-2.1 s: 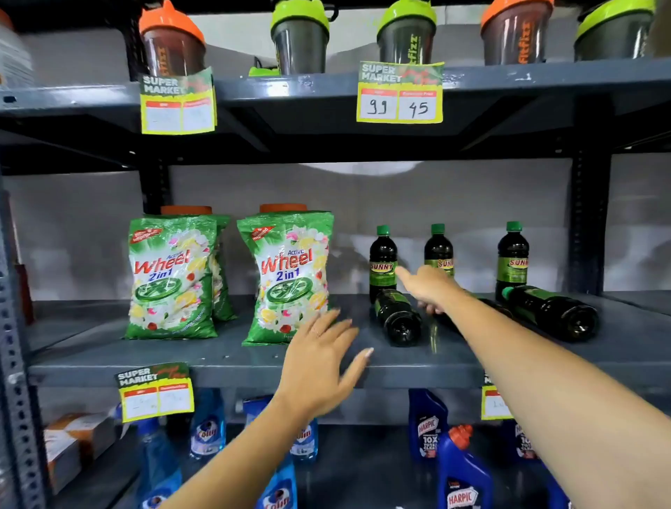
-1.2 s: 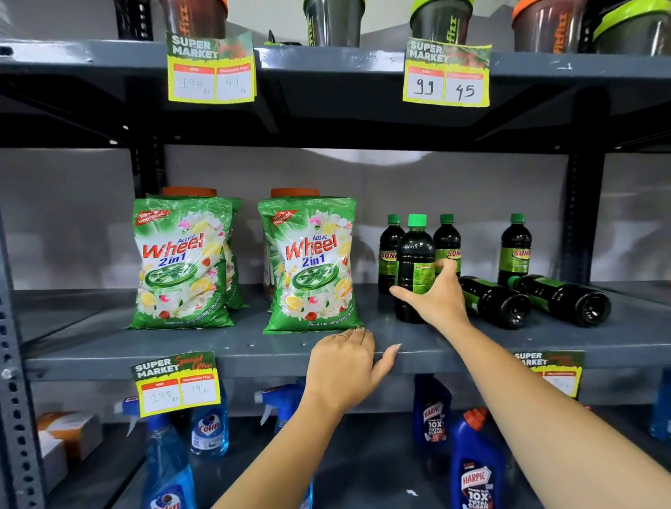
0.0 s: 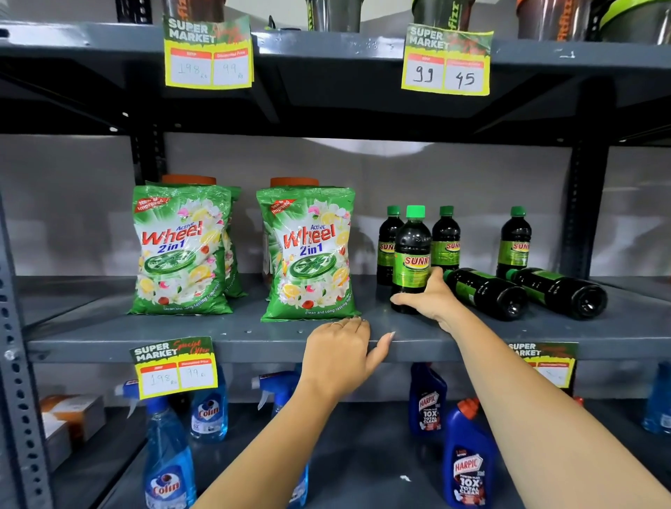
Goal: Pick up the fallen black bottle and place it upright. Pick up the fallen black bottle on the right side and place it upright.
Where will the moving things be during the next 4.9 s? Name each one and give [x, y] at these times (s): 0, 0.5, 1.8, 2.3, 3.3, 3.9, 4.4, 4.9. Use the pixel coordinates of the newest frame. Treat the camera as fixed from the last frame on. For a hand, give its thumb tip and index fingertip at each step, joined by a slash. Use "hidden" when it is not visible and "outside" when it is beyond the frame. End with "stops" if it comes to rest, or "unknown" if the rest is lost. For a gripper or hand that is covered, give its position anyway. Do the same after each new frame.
black Sunny bottle with green cap: [486, 293] [486, 293] [486, 293] [487, 287] [488, 263] [486, 263] [488, 264] [501, 270]
left hand: [383, 330]/[358, 335] [384, 327]/[357, 340] [500, 367]/[485, 333] [498, 361]/[486, 329] stops
right hand: [391, 300]/[419, 276] [388, 279]/[419, 256] [506, 253]/[506, 252] [473, 272]/[490, 280] [471, 278]/[506, 236] [479, 295]/[486, 254] [476, 299]/[483, 264] [480, 303]/[502, 269]

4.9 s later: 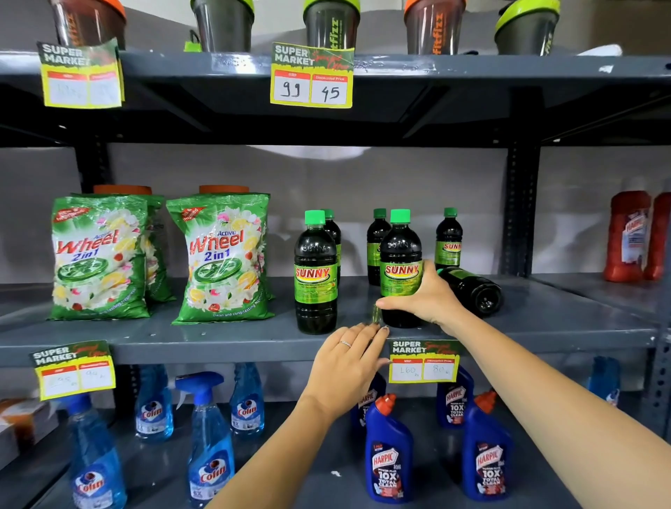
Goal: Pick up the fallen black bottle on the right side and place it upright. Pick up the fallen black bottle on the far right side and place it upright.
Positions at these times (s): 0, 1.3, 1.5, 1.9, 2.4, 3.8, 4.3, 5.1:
black Sunny bottle with green cap: [472, 290] [472, 270] [478, 261] [480, 258] [482, 259] [484, 260] [487, 261] [514, 270]
left hand: [386, 355]/[379, 327] [484, 334]/[464, 331] [488, 335]/[469, 331] [487, 334]/[471, 329] [484, 333]/[469, 321] [477, 340]/[469, 325] [478, 338]/[469, 324] [481, 335]/[468, 315]
right hand: [375, 303]/[406, 270] [460, 266]/[481, 280] [465, 269]/[481, 276] [458, 287]/[492, 266] [465, 279]/[493, 254] [468, 286]/[487, 266] [468, 286]/[486, 260] [499, 289]/[529, 255]

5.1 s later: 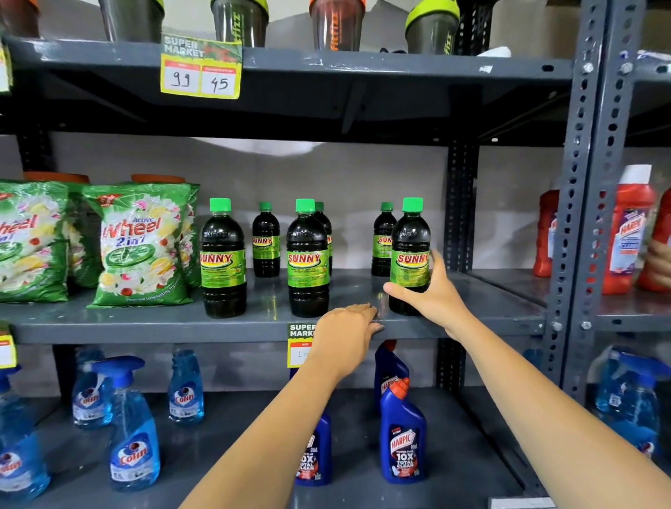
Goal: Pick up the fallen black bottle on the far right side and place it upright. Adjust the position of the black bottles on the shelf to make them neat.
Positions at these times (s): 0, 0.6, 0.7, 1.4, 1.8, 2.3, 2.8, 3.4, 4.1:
black Sunny bottle with green cap: [222, 260] [223, 257] [223, 257] [233, 260] stops
left hand: [378, 320]/[372, 302] [244, 290]/[183, 271] [244, 294]/[186, 274] [259, 297]/[222, 287] [316, 282]/[275, 260] [333, 301]/[301, 285] [337, 302]/[298, 277] [249, 300]/[220, 297] [252, 303]/[223, 301]
right hand: [392, 276]/[430, 245] [287, 306]/[316, 270] [291, 307]/[316, 272] [299, 307]/[324, 267] [391, 278]/[428, 252] [392, 304]/[411, 278] [389, 302]/[427, 272] [296, 307]/[328, 290] [298, 307]/[334, 289]

